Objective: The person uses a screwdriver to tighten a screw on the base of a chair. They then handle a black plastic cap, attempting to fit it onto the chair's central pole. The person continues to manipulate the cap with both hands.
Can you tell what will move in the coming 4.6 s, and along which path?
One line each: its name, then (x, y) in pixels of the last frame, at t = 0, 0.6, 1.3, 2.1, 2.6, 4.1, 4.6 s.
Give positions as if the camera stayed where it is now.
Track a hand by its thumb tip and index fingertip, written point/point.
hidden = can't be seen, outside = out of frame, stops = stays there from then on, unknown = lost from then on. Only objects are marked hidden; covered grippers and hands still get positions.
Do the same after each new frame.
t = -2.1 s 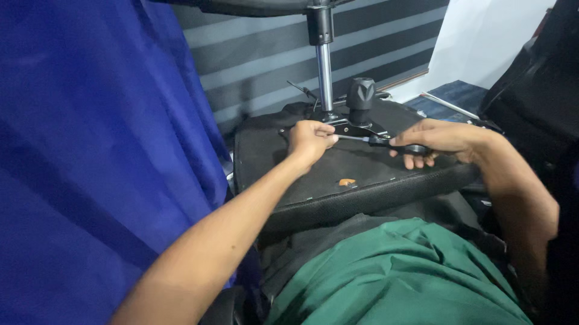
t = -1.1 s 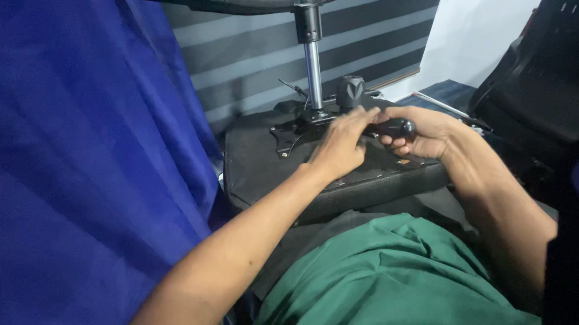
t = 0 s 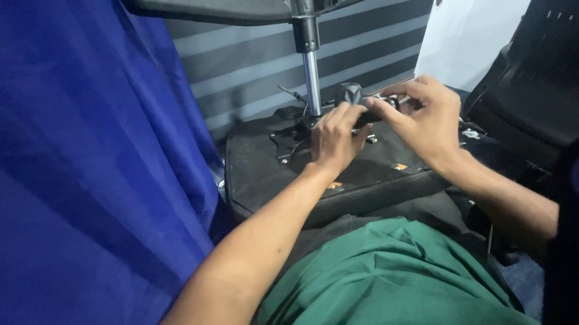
black-handled screwdriver: (368, 116) (372, 126) (373, 129) (377, 131) (382, 134) (368, 136) (372, 135)
left hand: (369, 130)/(365, 110) (370, 137)/(371, 102) (378, 136)/(375, 119) (371, 135)/(375, 119) (373, 141)/(388, 113) (370, 140)/(370, 125) (371, 140)/(377, 126)
right hand: (376, 103)/(386, 89) (383, 137)/(373, 103) (385, 137)/(379, 108) (379, 142)/(387, 108) (393, 145)/(383, 107) (382, 140)/(392, 128) (387, 141)/(394, 115)

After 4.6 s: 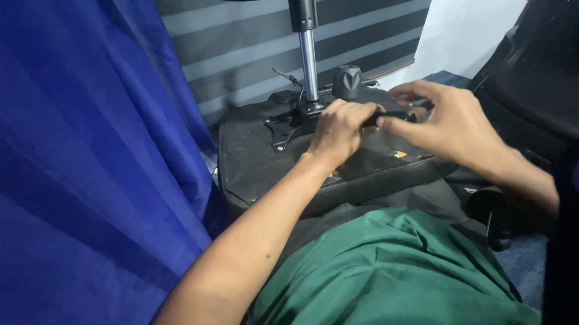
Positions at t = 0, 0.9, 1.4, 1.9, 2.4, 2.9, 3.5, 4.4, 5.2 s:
left hand: (373, 125)/(379, 111) (373, 125)/(381, 104) (372, 122)/(374, 108) (380, 127)/(377, 107) (382, 132)/(381, 111) (376, 126)/(384, 107) (384, 125)/(378, 108) (374, 127)/(387, 107) (374, 124)/(383, 103)
right hand: (391, 125)/(398, 98) (393, 135)/(397, 112) (390, 129)/(402, 109) (395, 124)/(405, 106) (393, 125)/(407, 103) (397, 125)/(403, 99) (397, 118)/(407, 104) (395, 133)/(390, 102) (394, 130)/(396, 111)

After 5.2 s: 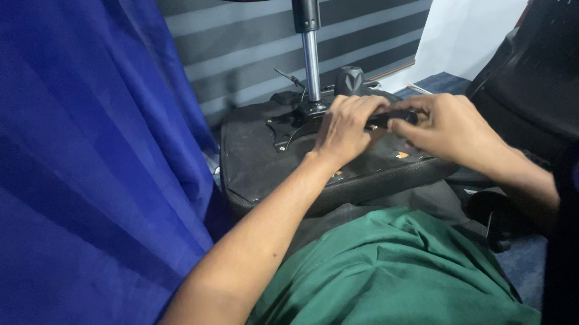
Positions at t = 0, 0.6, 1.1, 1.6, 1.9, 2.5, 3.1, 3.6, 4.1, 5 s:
right hand: (395, 129)/(397, 111) (401, 129)/(404, 108) (402, 129)/(397, 110) (399, 136)/(400, 110) (393, 134)/(403, 106) (397, 128)/(401, 112) (400, 140)/(408, 119) (403, 137)/(405, 116) (402, 133)/(402, 109) (398, 125)/(407, 109)

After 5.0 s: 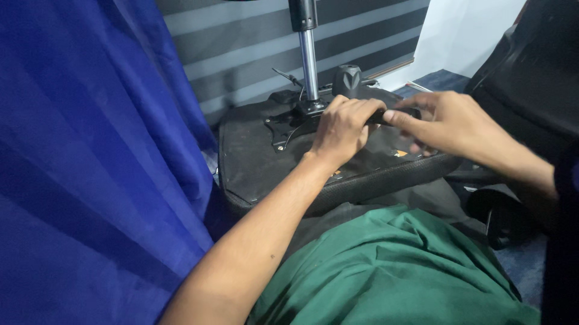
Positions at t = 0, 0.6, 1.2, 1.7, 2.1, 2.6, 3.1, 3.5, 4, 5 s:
left hand: (367, 125)/(381, 107) (370, 126)/(382, 110) (378, 131)/(383, 110) (376, 129)/(385, 107) (381, 129)/(382, 112) (369, 126)/(380, 112) (374, 124)/(380, 112) (377, 125)/(387, 108) (375, 125)/(388, 109) (372, 129)/(389, 105)
right hand: (396, 125)/(406, 107) (399, 130)/(410, 130) (397, 135)/(399, 112) (402, 138)/(403, 115) (398, 128)/(403, 112) (395, 126)/(401, 118) (396, 131)/(403, 113) (397, 130)/(395, 96) (390, 131)/(389, 95) (400, 127)/(402, 108)

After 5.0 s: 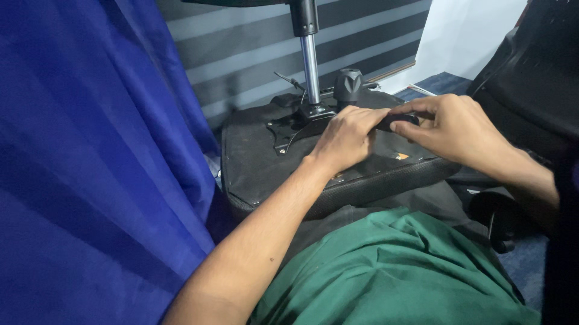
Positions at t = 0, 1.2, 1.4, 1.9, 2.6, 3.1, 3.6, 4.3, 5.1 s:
black-handled screwdriver: (385, 122) (382, 122) (379, 127) (379, 125) (386, 131) (388, 130) (383, 136) (391, 135) (391, 126)
left hand: (371, 133)/(388, 109) (372, 127)/(387, 111) (382, 134)/(383, 109) (371, 128)/(384, 112) (378, 140)/(392, 113) (380, 141)/(391, 115) (376, 138)/(389, 121) (381, 143)/(396, 122) (370, 132)/(393, 112)
right hand: (400, 131)/(401, 111) (403, 133)/(397, 99) (400, 134)/(406, 117) (399, 129)/(405, 116) (405, 148)/(405, 120) (401, 144)/(407, 109) (399, 146)/(406, 111) (403, 151)/(407, 92) (393, 137)/(411, 106)

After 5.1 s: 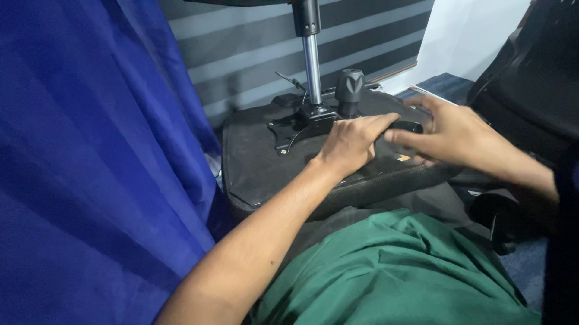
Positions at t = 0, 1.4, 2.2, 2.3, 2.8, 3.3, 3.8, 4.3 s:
black-handled screwdriver: (394, 126) (375, 132) (381, 134) (381, 133) (379, 135) (380, 133) (376, 129) (381, 123)
left hand: (372, 133)/(395, 113) (359, 124)/(364, 125) (374, 123)/(375, 128) (372, 126)/(375, 128) (372, 122)/(376, 127) (375, 120)/(378, 128) (370, 126)/(361, 138) (369, 124)/(386, 113)
right hand: (395, 138)/(413, 107) (382, 139)/(388, 138) (397, 150)/(385, 121) (392, 141)/(397, 111) (387, 151)/(383, 117) (390, 151)/(387, 116) (399, 146)/(403, 121) (393, 134)/(401, 98)

